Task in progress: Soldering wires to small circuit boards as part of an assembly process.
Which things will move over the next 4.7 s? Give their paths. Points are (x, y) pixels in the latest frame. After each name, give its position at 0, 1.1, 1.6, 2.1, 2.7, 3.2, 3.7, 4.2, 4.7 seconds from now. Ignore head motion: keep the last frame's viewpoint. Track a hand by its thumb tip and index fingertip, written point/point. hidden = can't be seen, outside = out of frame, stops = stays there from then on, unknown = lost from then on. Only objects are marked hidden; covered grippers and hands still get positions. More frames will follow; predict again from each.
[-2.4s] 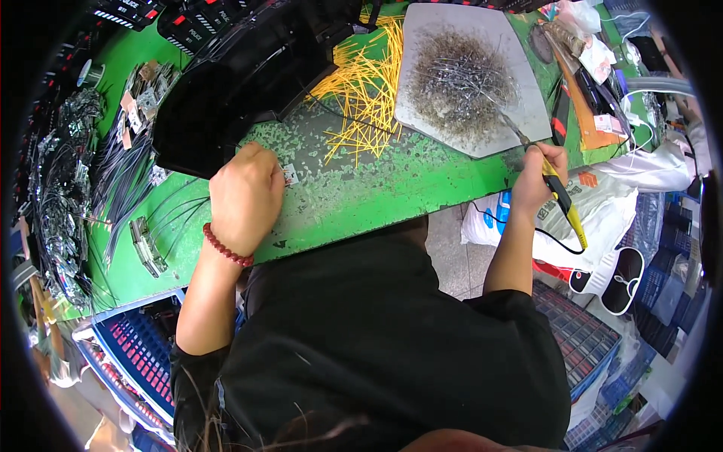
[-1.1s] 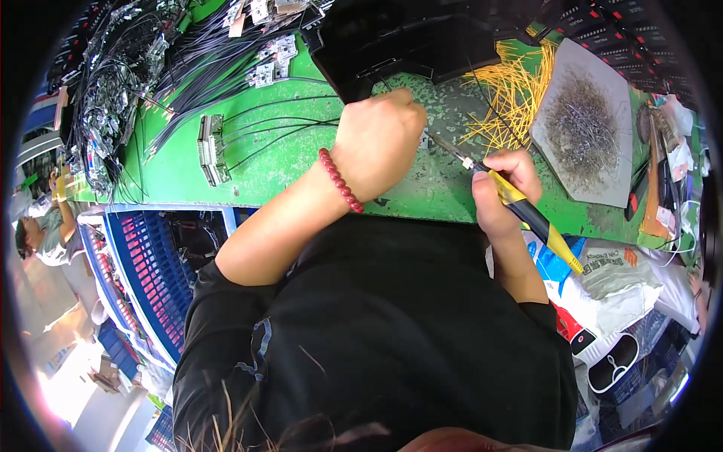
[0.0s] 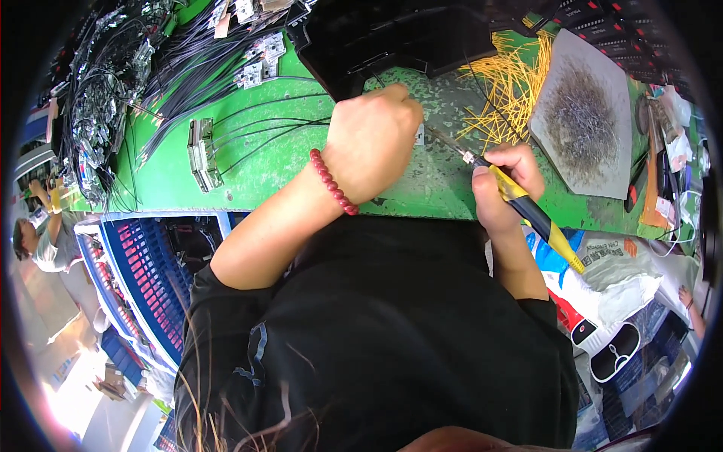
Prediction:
yellow and black soldering iron: (515, 195) (517, 195) (513, 200) (505, 198) (516, 201) (488, 189) (510, 142) (528, 184) (489, 190)
small wired circuit board: (419, 133) (419, 135) (419, 135) (419, 137) (420, 135) (424, 128) (428, 129) (423, 130) (437, 141)
left hand: (405, 126)/(400, 127) (404, 125)/(400, 124) (397, 130)/(401, 128) (408, 127)/(402, 129) (408, 128)/(400, 129) (406, 124)/(404, 120) (412, 139)/(407, 129) (406, 134)/(404, 132) (434, 150)/(444, 136)
right hand: (474, 165)/(490, 159) (473, 165)/(488, 159) (472, 174)/(488, 165) (462, 171)/(478, 162) (473, 178)/(493, 162) (450, 145)/(462, 129) (485, 100)/(504, 82) (503, 138)/(516, 119) (442, 160)/(463, 129)

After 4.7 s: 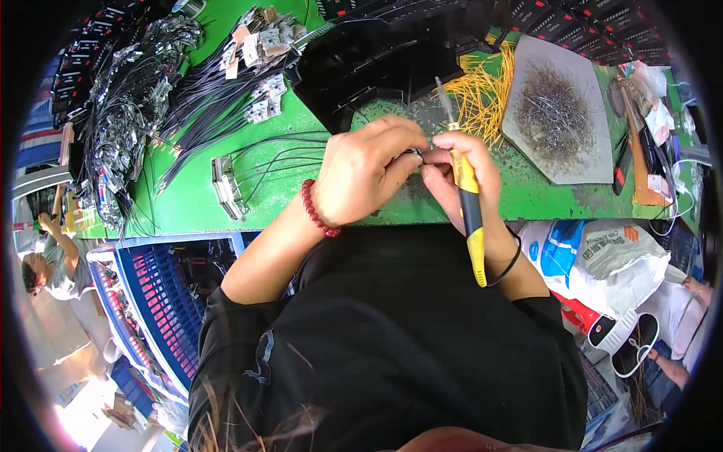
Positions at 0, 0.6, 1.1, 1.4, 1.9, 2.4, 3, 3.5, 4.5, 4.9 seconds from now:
yellow and black soldering iron: (468, 189) (474, 183) (470, 183) (469, 184) (488, 188) (508, 203) (499, 203) (500, 200) (495, 203) (502, 204)
left hand: (413, 160)/(420, 146) (410, 160)/(406, 154) (409, 161)/(407, 154) (407, 164)/(406, 157) (401, 160)/(398, 156) stops
right hand: (424, 170)/(436, 139) (423, 164)/(446, 132) (421, 162)/(434, 138) (424, 159)/(437, 137) (455, 159)/(458, 132) (473, 183)/(477, 170) (458, 189)/(469, 179) (462, 186)/(474, 176) (455, 190)/(465, 180) (462, 191)/(473, 180)

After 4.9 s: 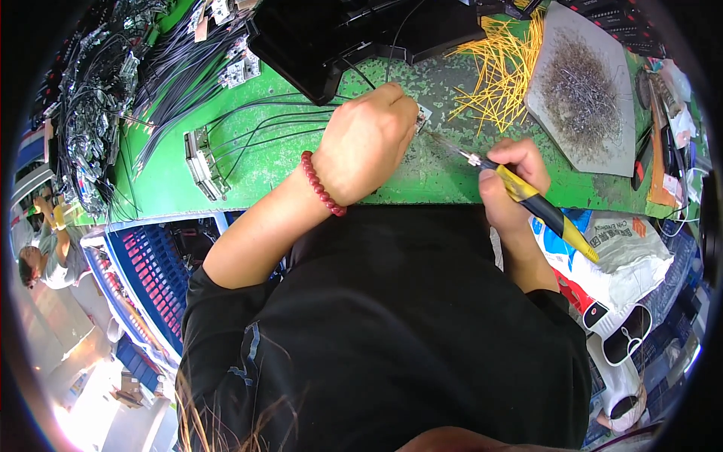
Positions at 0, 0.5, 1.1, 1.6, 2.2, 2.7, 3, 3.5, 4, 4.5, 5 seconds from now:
yellow and black soldering iron: (523, 192) (523, 191) (455, 158) (547, 129) (593, 190) (531, 224) (569, 180) (468, 153) (451, 124) (430, 134) (460, 126)
black plastic toy car shell: (357, 27) (357, 27) (357, 27) (414, 11) (418, 83) (427, 62) (236, 115) (218, 329) (220, 314) (209, 291) (208, 271)
bunch of silver light strips with black wires: (203, 164) (203, 164) (203, 164) (225, 155) outside outside (117, 70) (185, 320) (223, 278) (232, 264) (237, 257)
small wired circuit board: (423, 116) (421, 119) hidden hidden hidden hidden (324, 269) hidden hidden hidden hidden
left hand: (407, 125)/(405, 121) (407, 127)/(404, 125) (400, 114)/(398, 107) (333, 103)/(352, 71) (439, 27)/(480, 22) (405, 37)/(368, 43) (162, 176)/(168, 176) (208, 339)/(205, 339) (207, 301)/(210, 303) (207, 278)/(209, 278) (221, 278)/(220, 282)
right hand: (477, 171)/(491, 159) (482, 168)/(500, 148) (428, 125)/(418, 112) (485, 68)/(529, 42) (574, 142)/(612, 138) (481, 213)/(496, 162) (538, 135)/(544, 91) (402, 104)/(405, 65) (389, 77)/(401, 42) (366, 81)/(382, 45) (411, 75)/(418, 42)

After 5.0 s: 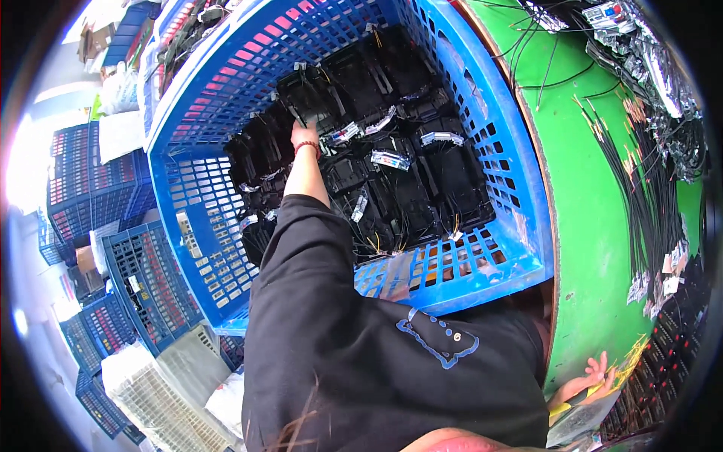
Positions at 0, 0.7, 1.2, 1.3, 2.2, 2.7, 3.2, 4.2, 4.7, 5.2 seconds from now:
yellow and black soldering iron: (581, 397) (578, 397) (570, 399) (565, 402) (560, 403) (561, 402) (566, 406) (579, 427) (537, 450) (545, 444)
small square circuit board with black cable: hidden hidden hidden hidden hidden hidden (633, 313) (585, 358) stops
left hand: (307, 122)/(298, 119) (320, 123)/(299, 119) (323, 89)/(314, 84) (346, 57)/(340, 48) (656, 251)/(670, 255) (652, 260)/(663, 265) (633, 303)/(639, 312) (593, 342)/(600, 344) (614, 364)/(617, 361) (618, 351)/(621, 353)
right hand: (603, 375)/(613, 366) (602, 374)/(613, 368) (588, 379)/(597, 374) (581, 381)/(588, 378) (568, 382)/(579, 385) (571, 380)/(580, 383) (578, 383)/(584, 385) (592, 413)/(603, 401) (553, 436)/(553, 438) (563, 427)/(561, 431)

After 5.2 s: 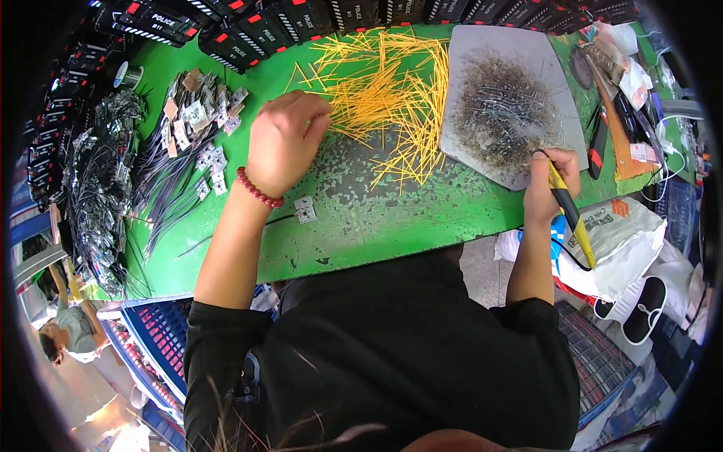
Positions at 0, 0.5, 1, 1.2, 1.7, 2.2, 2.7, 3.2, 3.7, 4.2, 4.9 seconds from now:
yellow and black soldering iron: (559, 189) (564, 189) (410, 227) (406, 226) (405, 227) (395, 232) (405, 231) (463, 216) (460, 217) (460, 214) (405, 237)
short yellow wire: hidden (303, 138) (293, 222) hidden hidden hidden hidden hidden (285, 234) stops
short yellow wire: hidden hidden hidden hidden hidden hidden hidden hidden hidden (311, 130) (289, 226)
left hand: (324, 118)/(323, 112) (293, 142)/(289, 137) (300, 226)/(293, 222) (307, 225)/(299, 222) (310, 223)/(301, 222) (311, 225)/(302, 223) (310, 224)/(303, 222) (298, 220)/(290, 215) (355, 136)/(351, 129) (301, 145)/(300, 132) (284, 233)/(278, 232)
right hand: (533, 151)/(542, 153) (538, 153)/(545, 155) (368, 222)/(381, 207) (363, 222)/(376, 209) (362, 226)/(375, 210) (353, 230)/(366, 215) (366, 228)/(380, 211) (423, 201)/(436, 188) (418, 201)/(432, 191) (419, 199)/(434, 189) (365, 231)/(381, 214)

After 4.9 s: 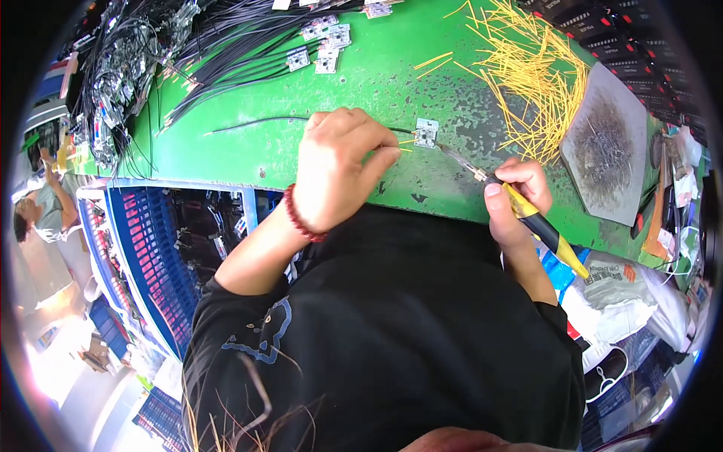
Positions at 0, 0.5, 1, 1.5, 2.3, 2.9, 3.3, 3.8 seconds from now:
yellow and black soldering iron: (522, 208) (514, 204) (510, 201) (524, 203) (523, 203) (521, 175) (514, 182) (504, 184)
left hand: (390, 148)/(387, 144) (404, 144)/(401, 145) unknown
right hand: (486, 185)/(503, 176) (477, 183)/(494, 175) (469, 180)/(486, 172) (486, 181)/(505, 170) (488, 183)/(502, 174) (491, 160)/(499, 132) (484, 149)/(484, 132) (471, 151)/(468, 137)

